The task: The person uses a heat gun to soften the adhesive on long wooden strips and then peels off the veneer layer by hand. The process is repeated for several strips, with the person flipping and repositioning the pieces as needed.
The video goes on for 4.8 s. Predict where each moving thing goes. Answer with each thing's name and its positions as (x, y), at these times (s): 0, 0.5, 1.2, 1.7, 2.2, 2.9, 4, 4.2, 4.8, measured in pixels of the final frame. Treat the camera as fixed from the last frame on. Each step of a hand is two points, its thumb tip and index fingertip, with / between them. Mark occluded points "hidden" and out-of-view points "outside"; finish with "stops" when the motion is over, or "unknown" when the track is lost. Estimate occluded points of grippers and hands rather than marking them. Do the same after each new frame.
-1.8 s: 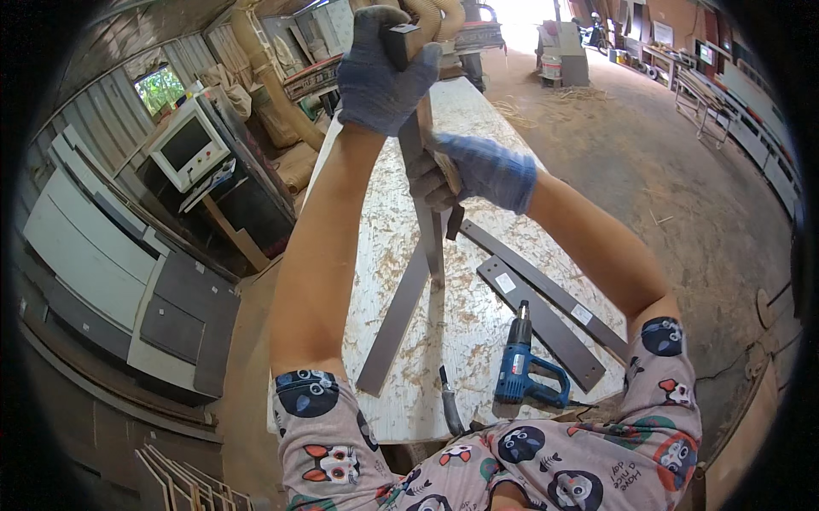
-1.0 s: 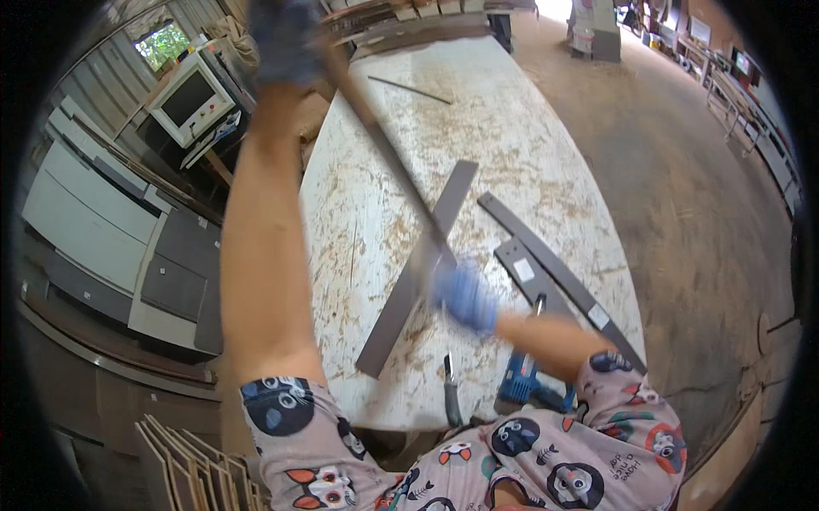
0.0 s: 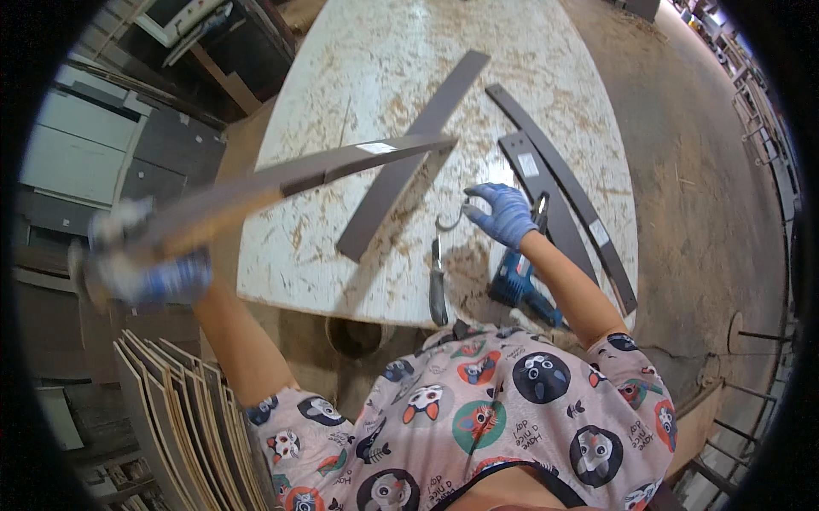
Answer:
narrow brown wooden strip with white label: (320, 170) (402, 231) (403, 238) (406, 237) (421, 241) (413, 259) (413, 259) (413, 259) (415, 251)
blue heat gun: (516, 271) (516, 271) (516, 271) (516, 271) (528, 262) (437, 350) (438, 352) (459, 347) (482, 331)
knife with dark handle: (436, 285) (436, 285) (425, 287) (454, 239) (462, 227) stops
thin brown veneer piece: (449, 224) (464, 205) (327, 336) hidden hidden hidden hidden hidden hidden
left hand: (114, 257)/(107, 229) (346, 352)/(327, 349) (312, 357)/(307, 352) (365, 336)/(346, 318) (399, 339)/(392, 312) (421, 317)/(448, 320) (426, 318)/(453, 330) (441, 342)/(442, 326) (398, 357)/(389, 330)
right hand: (466, 212)/(469, 195) (461, 231)/(457, 226) (437, 320)/(433, 295) (465, 257)/(471, 236) (538, 304)/(551, 283) (475, 384)/(479, 355) (463, 392)/(465, 366) (475, 365)/(476, 347) (492, 356)/(493, 338)

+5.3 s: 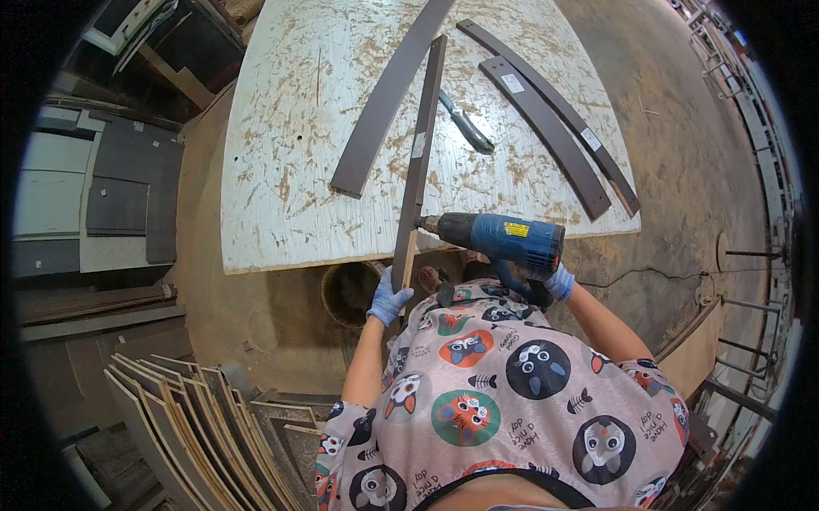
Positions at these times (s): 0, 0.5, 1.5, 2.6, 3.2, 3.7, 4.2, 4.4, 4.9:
narrow brown wooden strip with white label: (417, 161) (415, 163) (415, 164) (403, 201) stops
blue heat gun: (500, 239) (502, 233) (495, 237) (495, 187) (493, 132) (498, 99) (496, 89) (493, 89) (494, 106)
left hand: (414, 291)/(399, 267) (413, 291)/(398, 267) (410, 293)/(397, 271) (391, 340)/(379, 315) (388, 343)/(377, 321) stops
right hand: (514, 267)/(509, 241) (516, 263)/(511, 240) (511, 265)/(506, 242) (506, 221)/(508, 217) (498, 157)/(502, 155) (498, 117)/(501, 124) (496, 105)/(499, 115) (493, 109)/(496, 117) (498, 127)/(502, 133)

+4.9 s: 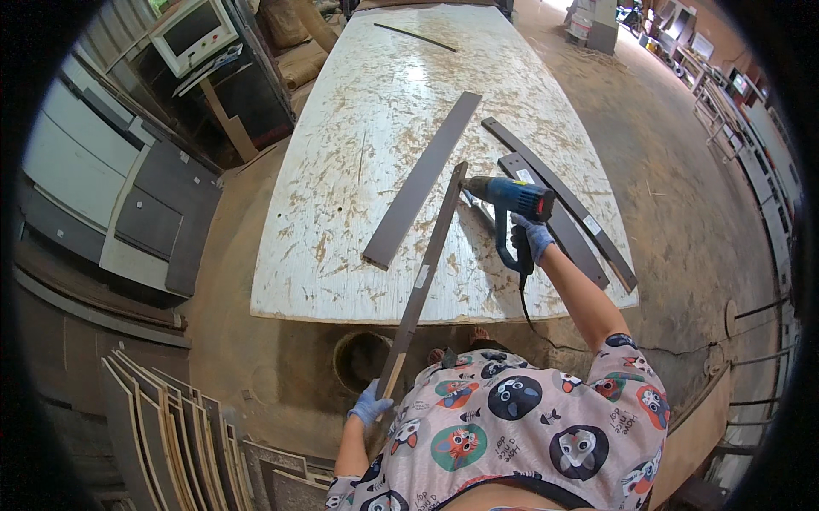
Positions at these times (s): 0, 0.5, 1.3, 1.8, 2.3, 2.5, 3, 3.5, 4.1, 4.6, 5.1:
narrow brown wooden strip with white label: (422, 277) (427, 266) (430, 256) (431, 256) (430, 258) (431, 257) (430, 255) (432, 255) (432, 256) (424, 274) (417, 297)
blue heat gun: (509, 197) (506, 233) (503, 269) (500, 280) (500, 293) (499, 301) (490, 312) (493, 299) (503, 272) (508, 252) (511, 220)
left hand: (393, 402)/(388, 384) (399, 389)/(392, 372) (406, 373)/(400, 357) (406, 372)/(400, 357) (406, 372)/(400, 355) (407, 371)/(401, 356) (408, 370)/(402, 354) (407, 370)/(402, 356) (407, 373)/(402, 357) (396, 402)/(390, 383) (383, 427)/(377, 409)
right hand: (512, 215)/(514, 220) (509, 259)/(514, 254) (509, 298)/(510, 292) (509, 310)/(509, 306) (508, 325)/(506, 306) (509, 330)/(506, 309) (508, 341)/(501, 316) (507, 331)/(500, 309) (514, 302)/(513, 296) (517, 279)/(519, 277) (519, 244)/(522, 246)

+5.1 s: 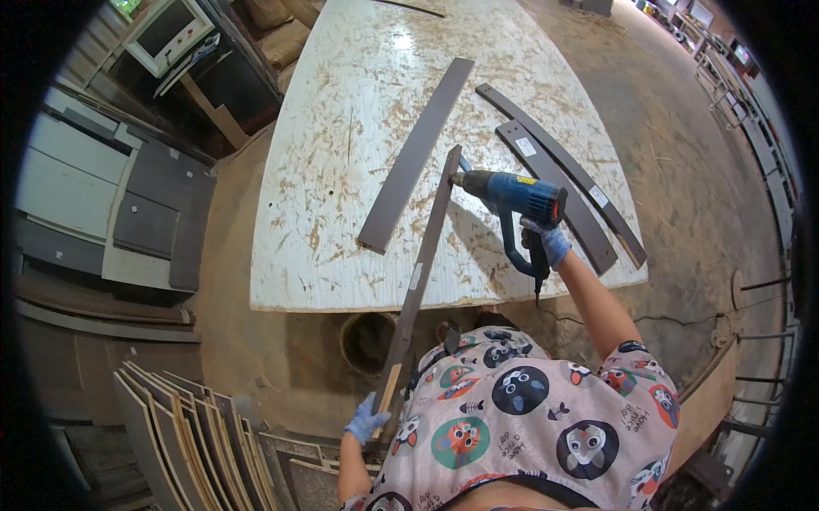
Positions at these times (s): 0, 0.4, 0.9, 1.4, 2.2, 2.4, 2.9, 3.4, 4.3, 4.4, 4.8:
narrow brown wooden strip with white label: (417, 278) (415, 281) (414, 280) (424, 254) (425, 224) (426, 222) (425, 220) (423, 220) (425, 223) (423, 223) (405, 221)
blue heat gun: (512, 194) (517, 179) (516, 172) (513, 196) (502, 257) (502, 269) (498, 280) (496, 283) (518, 278) (516, 277) (557, 208)
left hand: (391, 415)/(385, 396) (392, 416)/(385, 398) (388, 411)/(380, 395) (394, 380)/(381, 361) (400, 343)/(398, 334) (400, 338)/(398, 329) (399, 336)/(398, 324) (398, 336)/(397, 326) (398, 338)/(396, 325) (397, 339)/(395, 324) (345, 357)/(346, 318)
right hand: (521, 220)/(525, 221) (520, 201)/(525, 205) (519, 192)/(522, 198) (518, 222)/(522, 222) (517, 288)/(516, 279) (516, 295)/(513, 282) (510, 306)/(504, 290) (509, 306)/(503, 291) (520, 317)/(522, 293) (521, 313)/(524, 294) (574, 234)/(555, 245)

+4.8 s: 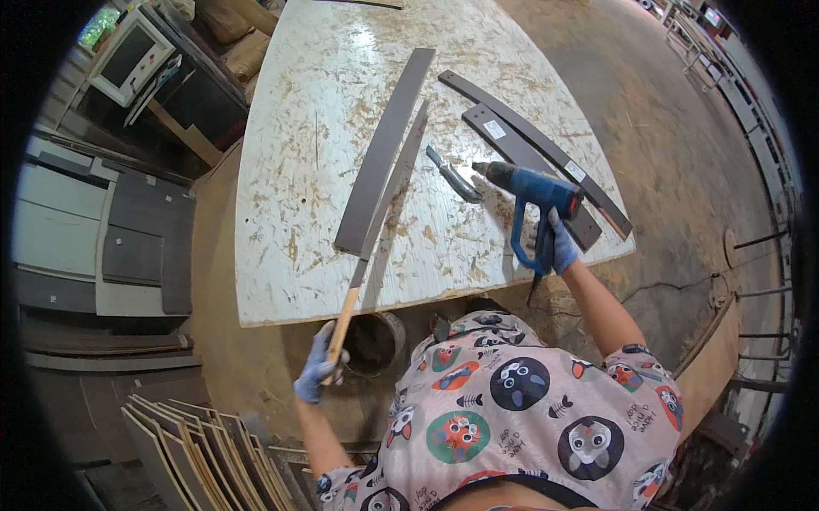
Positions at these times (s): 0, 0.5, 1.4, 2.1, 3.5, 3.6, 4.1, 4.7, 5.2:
narrow brown wooden strip with white label: (379, 220) (361, 238) (409, 231) (417, 218) (443, 254) (442, 254) (444, 250) stops
knife with dark handle: (453, 176) (454, 180) (453, 179) (447, 170) (461, 330) (456, 333) (451, 329) (447, 326) (443, 329)
left hand: (335, 364)/(333, 324) (311, 396)/(315, 337) (422, 396)/(396, 335) (425, 364)/(395, 322) (444, 247)/(435, 222) (442, 243)/(434, 222) (437, 244)/(436, 224) stops
right hand: (554, 212)/(536, 226) (473, 211)/(474, 194) (422, 285)/(416, 278) (452, 185)/(452, 168) (451, 341)/(456, 339) (446, 342)/(451, 340) (444, 336)/(445, 337) (442, 334)/(444, 331) (440, 330)/(442, 330)

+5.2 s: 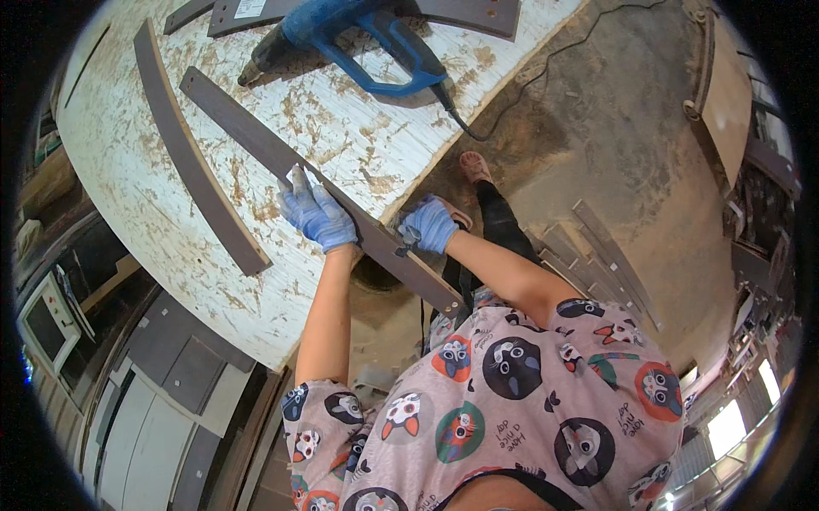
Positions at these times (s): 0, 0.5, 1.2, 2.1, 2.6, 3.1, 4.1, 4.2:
narrow brown wooden strip with white label: (317, 190) (317, 191) (320, 189) (322, 188) (330, 194) (330, 199) (130, 452) (128, 465)
knife with dark handle: (408, 245) (410, 244) (417, 245) (412, 246) (407, 230) (360, 137) (368, 310) (368, 310)
left hand: (319, 187)/(298, 170) (320, 186)/(298, 171) (322, 187)/(300, 169) (325, 187)/(302, 172) (324, 187)/(303, 169) (381, 272)/(359, 255) unknown
right hand: (412, 232)/(414, 231) (414, 246)/(415, 242) (423, 239)/(427, 236) (420, 248)/(421, 244) (405, 204)/(403, 193) (374, 156)/(380, 130) (128, 499)/(117, 453) outside/(129, 473)

